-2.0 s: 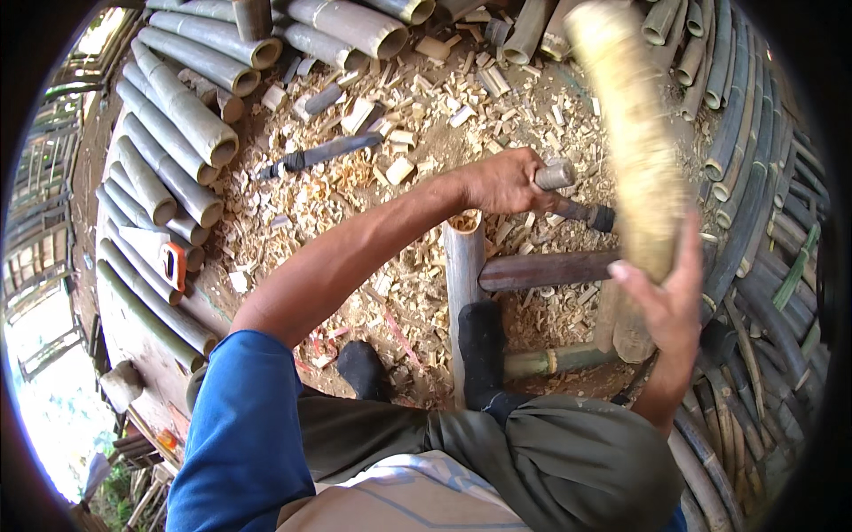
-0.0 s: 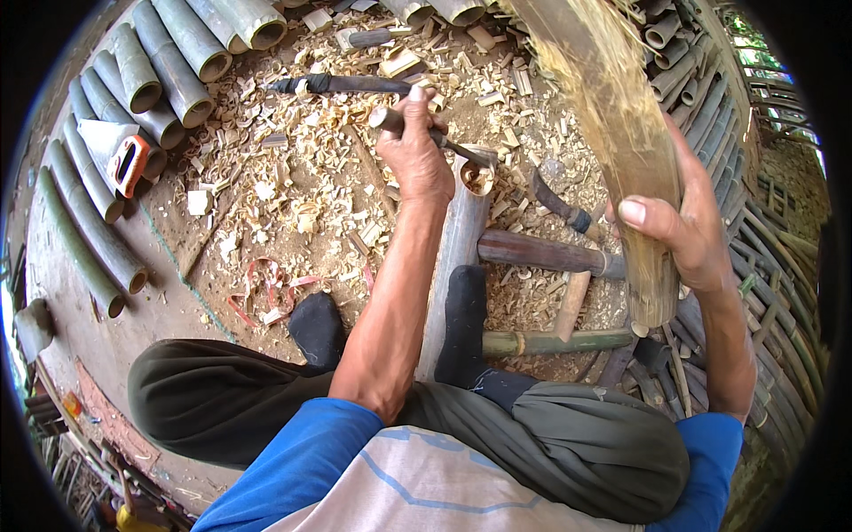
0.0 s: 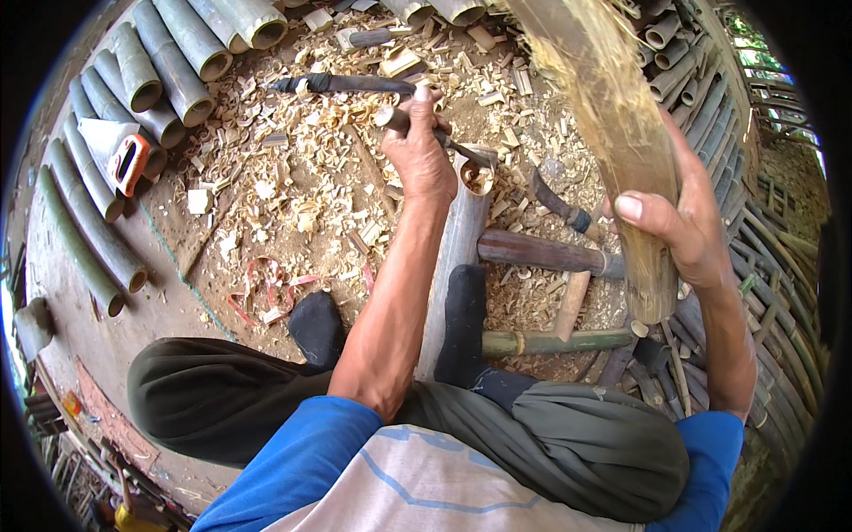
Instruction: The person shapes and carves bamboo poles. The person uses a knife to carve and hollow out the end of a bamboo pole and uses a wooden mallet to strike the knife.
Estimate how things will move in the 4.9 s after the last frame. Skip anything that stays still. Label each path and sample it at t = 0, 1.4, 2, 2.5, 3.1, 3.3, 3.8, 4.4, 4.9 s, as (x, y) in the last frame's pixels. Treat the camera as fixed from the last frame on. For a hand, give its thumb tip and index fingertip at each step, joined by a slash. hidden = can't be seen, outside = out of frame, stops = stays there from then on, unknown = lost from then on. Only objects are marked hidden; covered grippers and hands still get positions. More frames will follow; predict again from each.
wooden mallet: (623, 126) (505, 112) (537, 102) (461, 136) (597, 98) (525, 123) (559, 123) (633, 163) (643, 293)
chisel: (433, 136) hidden (461, 166) (485, 164) (509, 163) (516, 169) (531, 181) (546, 193) (523, 215)
left hand: (420, 89)/(431, 100) (511, 131)/(508, 126) (473, 141)/(489, 145) (470, 130)/(471, 125) (533, 172)/(525, 156) (501, 138)/(496, 126) (558, 166)/(556, 165) (566, 219)/(566, 203) (546, 235)/(539, 221)
right hand: (630, 202)/(618, 108) (553, 192)/(514, 78) (571, 193)/(565, 78) (544, 180)/(467, 97) (557, 207)/(548, 78) (564, 215)/(556, 110) (587, 221)/(618, 124) (596, 248)/(645, 180) (600, 319)/(635, 294)

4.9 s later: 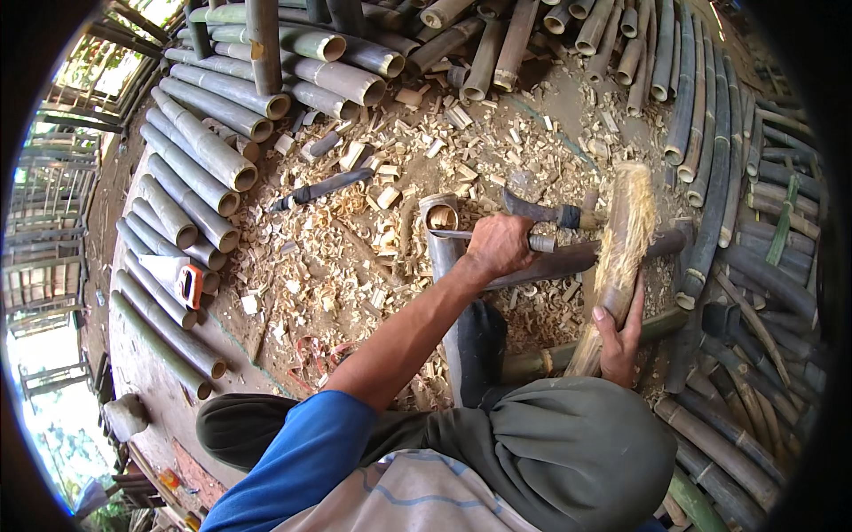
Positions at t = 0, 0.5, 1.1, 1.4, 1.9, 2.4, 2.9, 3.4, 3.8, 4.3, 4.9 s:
wooden mallet: (618, 266) (569, 217) (613, 212) (536, 191) (503, 165) (532, 148) (546, 157) stops
chisel: (490, 239) (477, 237) (475, 181) (473, 194) (401, 190) (340, 247) stops
long dark bamboo pole: (719, 193) (719, 193) (719, 193) (719, 193) (719, 193) (719, 193) (719, 193) (731, 166) (736, 146) (690, 147) (655, 167)
left hand: (530, 247)/(520, 237) (504, 249)/(502, 232) (526, 188)/(521, 188) (512, 204)/(517, 187) (393, 142)/(403, 155) (437, 245)/(420, 214) (452, 242)/(428, 218) (456, 249)/(430, 219) (462, 239)/(441, 212) (457, 289)/(477, 281) (434, 353)/(420, 316)
right hand: (600, 310)/(638, 268) (548, 298)/(600, 227) (600, 258)/(643, 209) (543, 246)/(575, 172) (521, 223)/(539, 146) (547, 184)/(554, 146) (601, 184)/(610, 163) (673, 276)/(697, 283) (679, 224)/(662, 210) (584, 225)/(571, 232) (611, 177)/(601, 185)

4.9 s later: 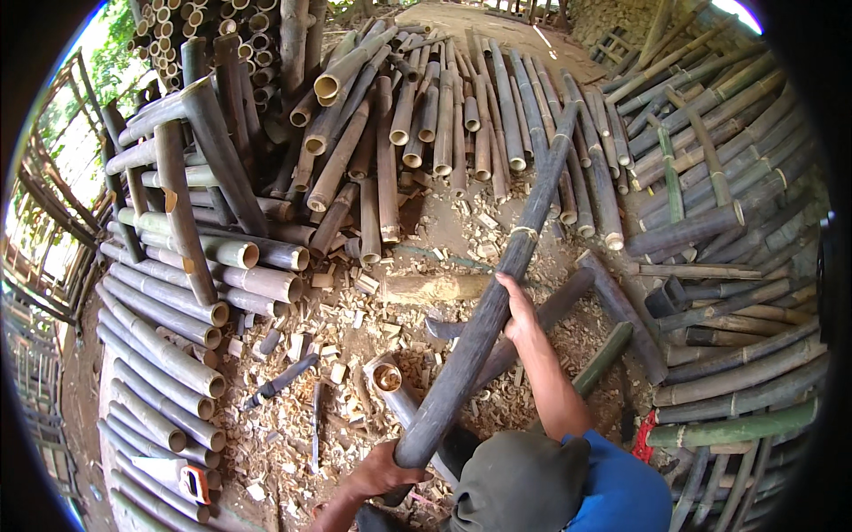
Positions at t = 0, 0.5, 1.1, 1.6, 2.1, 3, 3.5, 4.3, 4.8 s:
long dark bamboo pole: (510, 266) (501, 268) (520, 172) (426, 97) (381, 114) (544, 240) (546, 219) (169, 227) (117, 252)
left hand: (427, 477)/(403, 455) (413, 481)/(382, 458) (416, 401)/(390, 354) (418, 355)/(402, 299) (406, 372)/(384, 315) (466, 345)/(396, 288) (448, 345)/(396, 283) (338, 391)/(329, 319) (292, 397)/(267, 342)
right hand: (501, 272)/(500, 280) (489, 276)/(486, 284) (518, 173)/(492, 163) (359, 206)/(356, 172) (290, 291)/(277, 215) (479, 353)/(462, 196) (462, 305)/(439, 142) (268, 426)/(204, 238) (280, 411)/(259, 241)

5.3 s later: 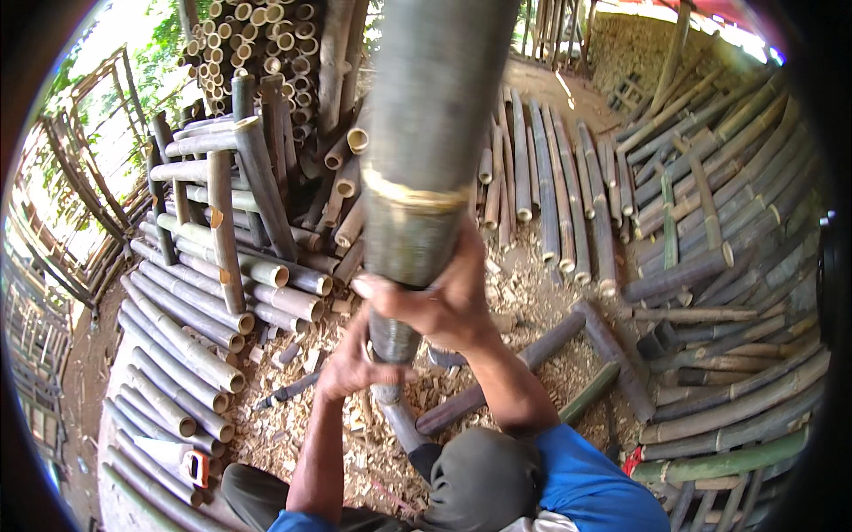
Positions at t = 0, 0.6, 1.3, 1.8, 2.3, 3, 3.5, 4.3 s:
long dark bamboo pole: (415, 219) (560, 148) (479, 283) (485, 294) (536, 264) (524, 253) stops
curved knife with wrapped handle: (449, 358) (449, 358) (449, 358) (449, 358) (449, 358) (427, 382) (417, 386) (400, 393)
left hand: (406, 376)/(389, 318) (430, 410)/(400, 375) (415, 510)/(380, 496) (468, 421)/(438, 403) (471, 443)/(461, 424) (455, 395)/(463, 349) (420, 364)/(413, 332) (438, 389)/(407, 342)
right hand: (370, 287)/(390, 210) (581, 173)/(519, 135) (509, 273)/(474, 281) (479, 308)/(489, 306) (513, 324)/(519, 303) (456, 387)/(455, 376) (424, 356)/(429, 352) (445, 386)/(439, 382)

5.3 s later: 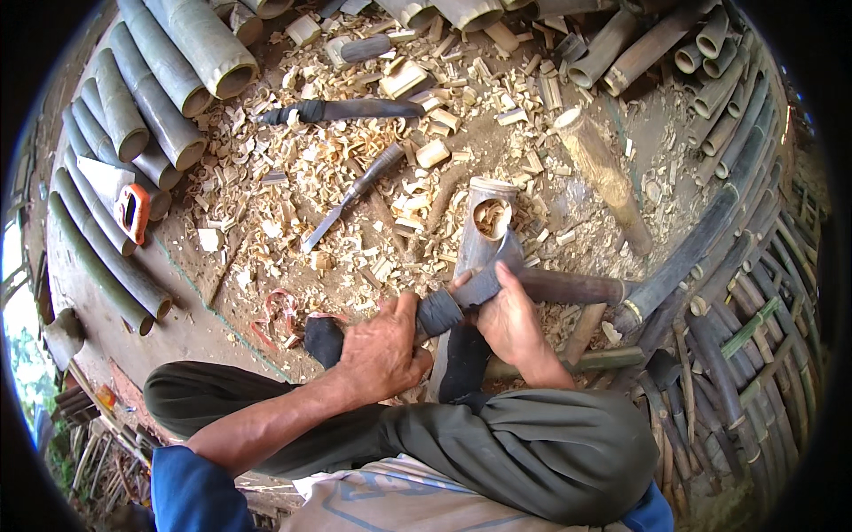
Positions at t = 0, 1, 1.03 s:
curved knife with wrapped handle: (455, 301) (529, 292) (533, 293)
left hand: (421, 348)/(411, 305) (498, 346)/(464, 332) (503, 345)/(470, 332)
right hand: (496, 263)/(467, 270) (500, 250)/(489, 267) (501, 248)/(492, 266)

